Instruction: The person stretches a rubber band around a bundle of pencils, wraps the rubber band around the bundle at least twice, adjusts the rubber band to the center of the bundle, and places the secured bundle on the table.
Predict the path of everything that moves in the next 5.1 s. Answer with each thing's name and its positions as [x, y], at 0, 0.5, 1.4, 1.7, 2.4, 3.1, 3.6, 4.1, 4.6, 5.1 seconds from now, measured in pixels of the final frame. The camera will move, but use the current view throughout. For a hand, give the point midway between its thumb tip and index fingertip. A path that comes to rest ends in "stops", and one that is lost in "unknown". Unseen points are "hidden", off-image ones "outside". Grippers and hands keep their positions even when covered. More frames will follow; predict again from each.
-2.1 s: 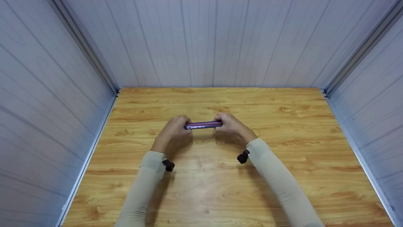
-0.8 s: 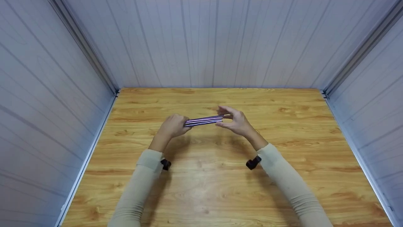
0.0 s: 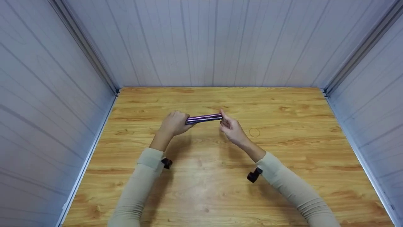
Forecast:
right hand: [219, 118] [219, 118] [221, 117] [231, 112] [239, 121] [248, 132] [249, 138] [249, 135] [249, 134] [250, 127]

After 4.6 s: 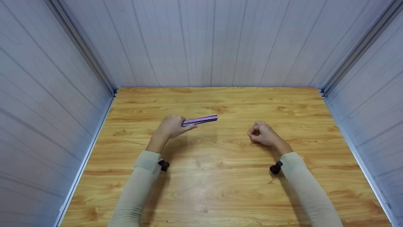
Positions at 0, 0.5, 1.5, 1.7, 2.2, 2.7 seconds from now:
thin rubber band: [252, 134] [252, 131] [247, 120] stops
right hand: [247, 134] [248, 127] [246, 115] [245, 115] [239, 117] [238, 116]

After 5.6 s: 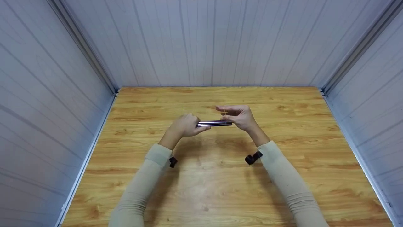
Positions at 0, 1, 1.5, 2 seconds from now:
bundle of striped pencils: [210, 124] [201, 113] [202, 110] [202, 105]
left hand: [201, 128] [191, 119] [194, 118] [196, 114]
right hand: [217, 112] [216, 123] [210, 123] [216, 118]

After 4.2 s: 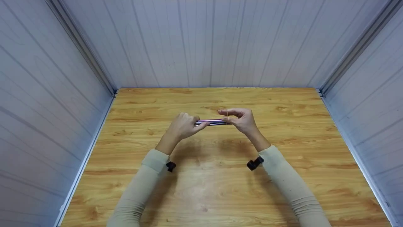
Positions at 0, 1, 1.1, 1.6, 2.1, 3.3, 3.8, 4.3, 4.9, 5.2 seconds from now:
bundle of striped pencils: [208, 122] [207, 123] [205, 120] [201, 110] [203, 105] [204, 105] [207, 116] [209, 118] stops
thin rubber band: [227, 116] [225, 118] [222, 120] [218, 118] [221, 115] [234, 108] [229, 113] [227, 116] [224, 118] [224, 118]
left hand: [198, 124] [197, 127] [195, 124] [192, 116] [194, 113] [191, 115] [192, 120] [195, 121] stops
right hand: [219, 114] [218, 114] [217, 118] [212, 123] [217, 116] [232, 100] [224, 111] [219, 115] stops

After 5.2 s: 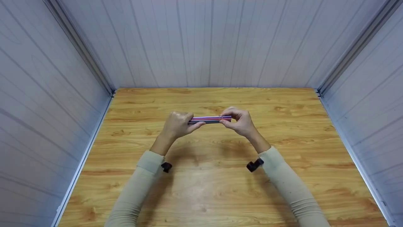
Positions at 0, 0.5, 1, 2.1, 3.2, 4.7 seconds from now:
left hand: [194, 123] [196, 123] [197, 121] [203, 120] [205, 119] [203, 123]

